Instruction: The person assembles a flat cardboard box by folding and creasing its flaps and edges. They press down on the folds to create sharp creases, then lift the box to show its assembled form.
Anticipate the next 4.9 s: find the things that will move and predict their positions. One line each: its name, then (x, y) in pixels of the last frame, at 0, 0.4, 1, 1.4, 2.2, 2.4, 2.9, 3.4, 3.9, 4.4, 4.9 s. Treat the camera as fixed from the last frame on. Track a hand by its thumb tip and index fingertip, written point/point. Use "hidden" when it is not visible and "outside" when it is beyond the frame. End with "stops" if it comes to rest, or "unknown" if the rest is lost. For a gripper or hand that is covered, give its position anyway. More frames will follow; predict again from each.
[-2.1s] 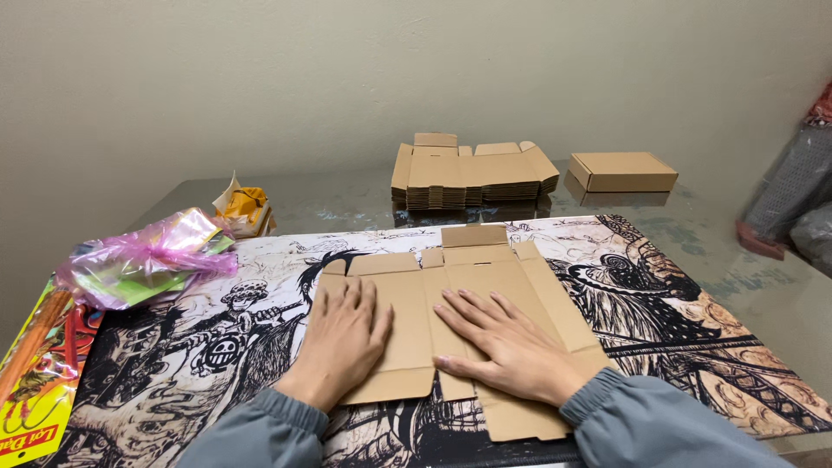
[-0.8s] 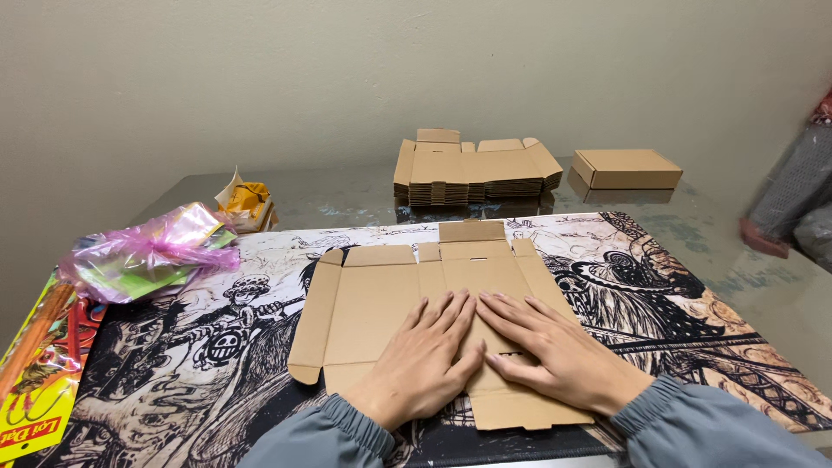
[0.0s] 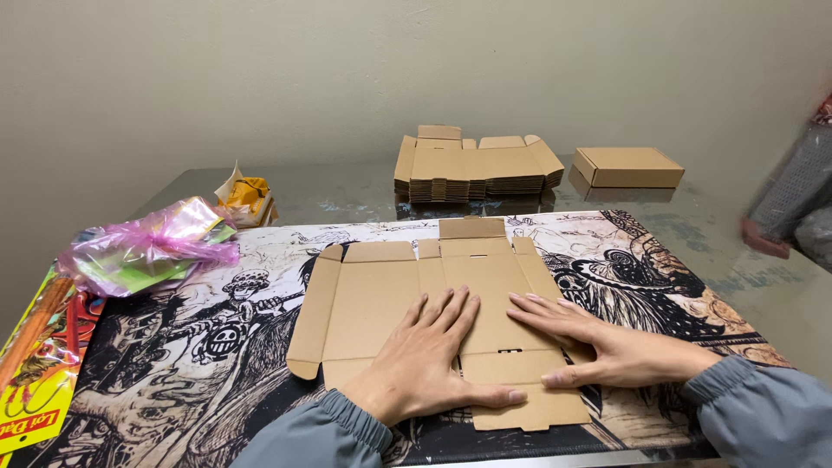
flat cardboard box blank: (438, 316) (439, 316) (438, 316) (438, 317) (437, 317) (437, 318) (438, 315) (442, 315) (473, 312) stops
left hand: (519, 398)/(478, 293) (521, 396)/(479, 295) (519, 392)/(479, 295) (519, 393)/(480, 295) (519, 390)/(482, 290) (516, 386)/(502, 311) (499, 330)/(497, 325) (441, 282)/(420, 253) (448, 282)/(426, 253) stops
right hand: (545, 384)/(505, 312) (553, 359)/(515, 314) (534, 304)/(510, 274) (496, 270)/(493, 248) (458, 256)/(481, 234) (455, 254)/(479, 232) (462, 252)/(474, 239) (464, 254)/(478, 236) (488, 254)/(496, 239) (479, 252)/(490, 238) (480, 250)/(482, 239)

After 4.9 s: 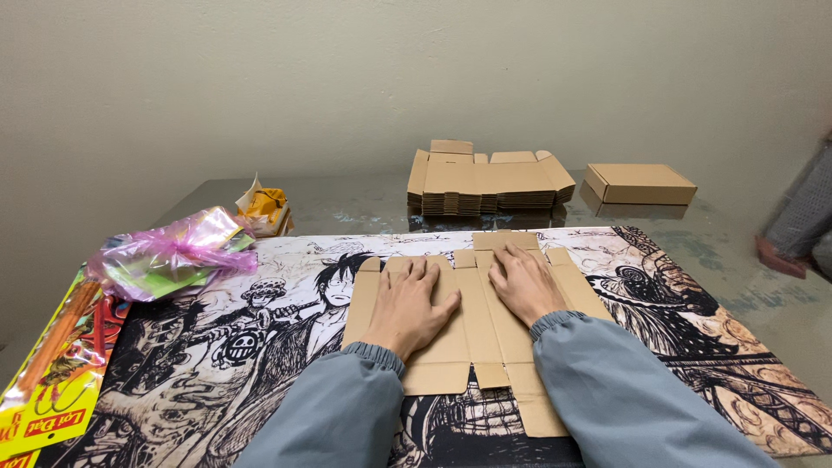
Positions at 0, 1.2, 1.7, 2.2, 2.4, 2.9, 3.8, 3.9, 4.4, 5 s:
flat cardboard box blank: (485, 324) (488, 280) (488, 280) (488, 280) (488, 280) (488, 280) (488, 305) (489, 306) (490, 305) (496, 311)
left hand: (459, 293)/(439, 266) (418, 174)/(463, 158) (457, 165)/(494, 201) (534, 280)/(555, 310) (523, 282)/(543, 303) (491, 295)/(505, 295) (420, 288)/(407, 264) (420, 285)/(409, 262) (421, 283)/(408, 262) (442, 308)/(421, 281)
right hand: (490, 263)/(493, 252) (384, 255)/(389, 263) (454, 215)/(430, 225) (414, 270)/(387, 248) (389, 248)/(374, 247) (354, 240)/(348, 239) (421, 277)/(415, 264) (418, 275)/(417, 262) (429, 276)/(437, 258) (438, 277)/(455, 257)

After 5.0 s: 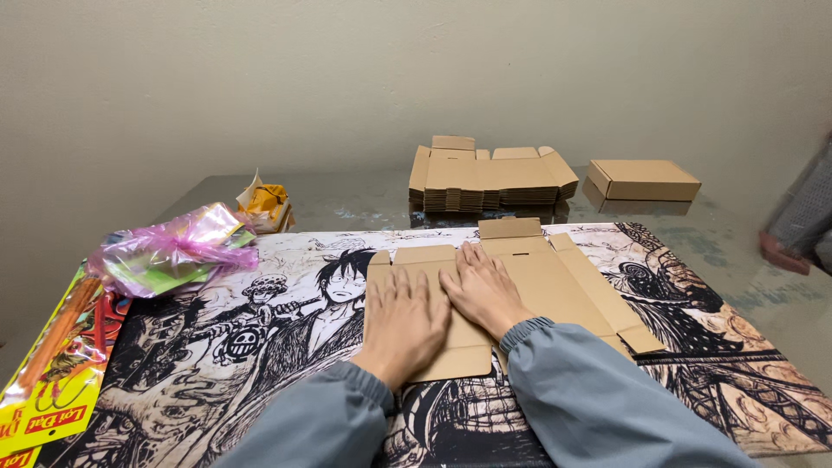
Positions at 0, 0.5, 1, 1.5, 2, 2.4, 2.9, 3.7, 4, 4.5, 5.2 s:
flat cardboard box blank: (501, 307) (499, 306) (500, 304) (499, 305) (498, 306) (496, 306) (493, 304) (521, 284) (498, 324) (473, 357) (479, 352)
left hand: (445, 304)/(424, 277) (473, 319)/(444, 279) (472, 317)/(443, 278) (472, 317)/(443, 278) (473, 316)/(443, 277) (457, 316)/(439, 275) (335, 333)/(382, 302) (350, 285)/(351, 252) (331, 247)/(337, 242) (348, 298)/(342, 288) (347, 299)/(349, 288)
right hand: (441, 273)/(459, 253) (483, 255)/(493, 239) (521, 255)/(519, 238) (560, 281)/(562, 258) (511, 339)/(511, 295) (532, 336)/(523, 321) (676, 309)/(663, 279) (706, 276)/(676, 258) (668, 263)/(663, 270) (662, 301)/(658, 294) (596, 303)/(588, 275)

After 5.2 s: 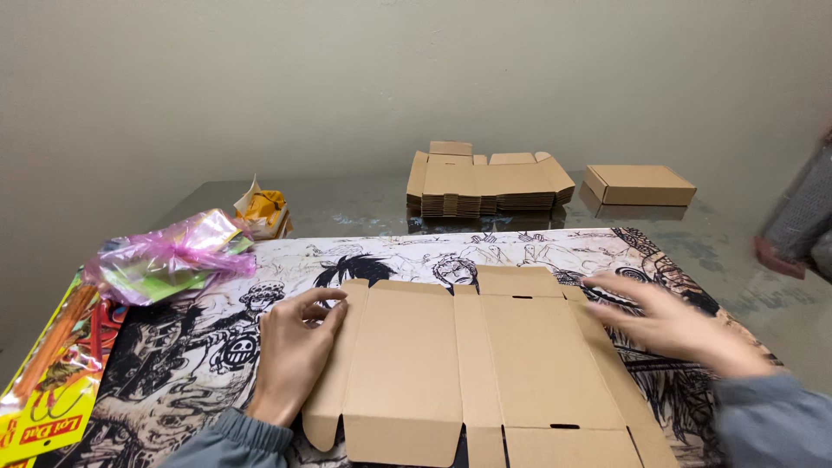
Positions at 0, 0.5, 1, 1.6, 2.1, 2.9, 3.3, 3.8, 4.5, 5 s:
flat cardboard box blank: (477, 356) (477, 334) (473, 334) stops
left hand: (345, 304)/(347, 293) (391, 330)/(365, 286) (400, 346)/(383, 299) stops
right hand: (593, 306)/(586, 278) (522, 273)/(524, 253) (533, 272)/(548, 295) (534, 273)/(545, 292) (533, 273)/(545, 293) (513, 275)/(529, 288) (502, 275)/(514, 272) (498, 270)/(508, 268) (483, 271)/(492, 270) (482, 269)/(490, 277)

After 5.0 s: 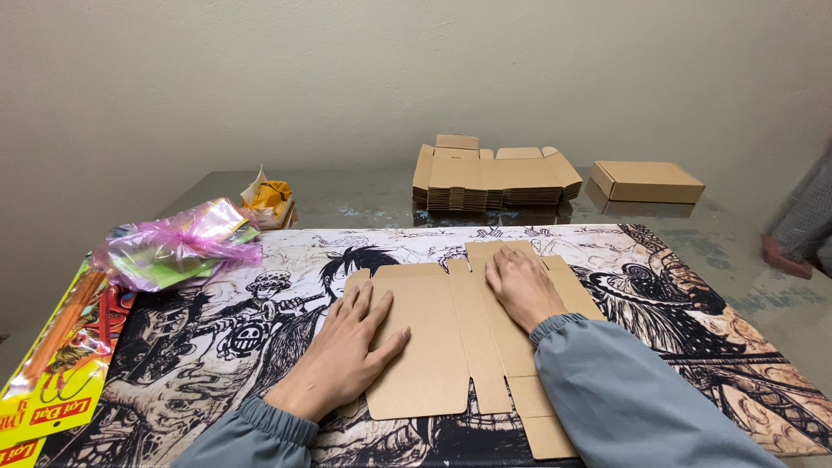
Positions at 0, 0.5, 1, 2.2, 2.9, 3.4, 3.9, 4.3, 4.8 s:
right hand: (489, 264)/(497, 272) (487, 267)/(487, 258) (489, 270)/(486, 262) (498, 265)/(508, 282) (507, 267)/(515, 286) (493, 268)/(509, 292) (471, 274)/(488, 293) (455, 284)/(453, 280) (431, 297)/(430, 271)

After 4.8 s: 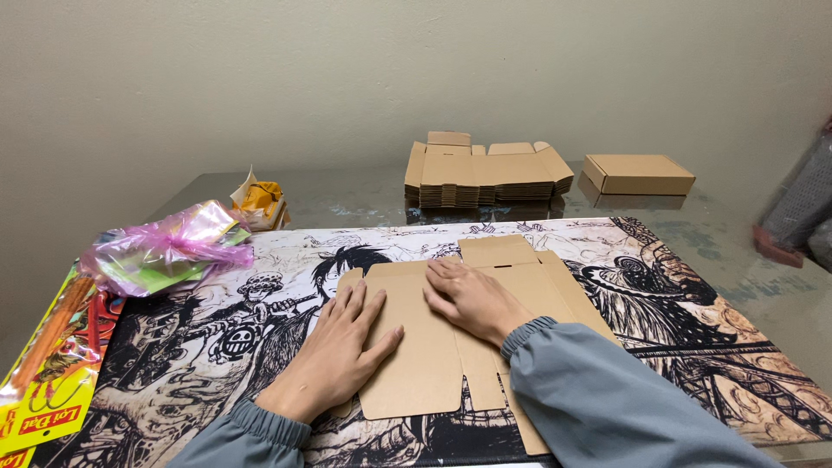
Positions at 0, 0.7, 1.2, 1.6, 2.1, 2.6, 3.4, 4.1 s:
left hand: (401, 331)/(381, 289) (382, 322)/(361, 275) (372, 323)/(354, 272) (379, 323)/(365, 279) (381, 324)/(368, 286) (388, 326)/(367, 291) (376, 386)/(372, 310) (423, 340)/(399, 291)
right hand: (424, 295)/(422, 269) (373, 305)/(366, 277) (356, 305)/(352, 273) (364, 304)/(361, 273) (411, 300)/(410, 271) (422, 286)/(421, 258) (431, 272)/(431, 249) (432, 272)/(433, 247)

